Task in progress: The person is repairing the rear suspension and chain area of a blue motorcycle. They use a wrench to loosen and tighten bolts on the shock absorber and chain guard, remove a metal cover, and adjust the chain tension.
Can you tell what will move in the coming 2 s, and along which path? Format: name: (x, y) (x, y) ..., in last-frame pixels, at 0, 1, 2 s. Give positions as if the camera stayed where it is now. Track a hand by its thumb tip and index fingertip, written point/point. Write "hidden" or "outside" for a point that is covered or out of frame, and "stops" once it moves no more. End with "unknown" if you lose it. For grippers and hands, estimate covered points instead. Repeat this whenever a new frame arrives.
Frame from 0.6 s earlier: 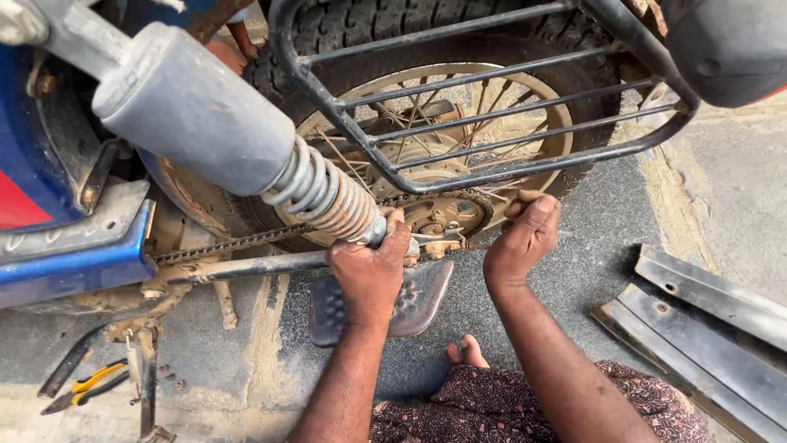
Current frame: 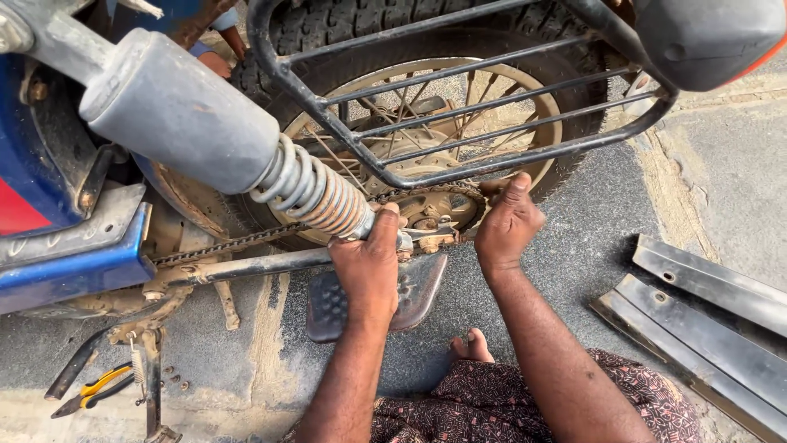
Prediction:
right hand: (523, 178)/(487, 186) (522, 177)/(492, 195) (509, 210)/(503, 236)

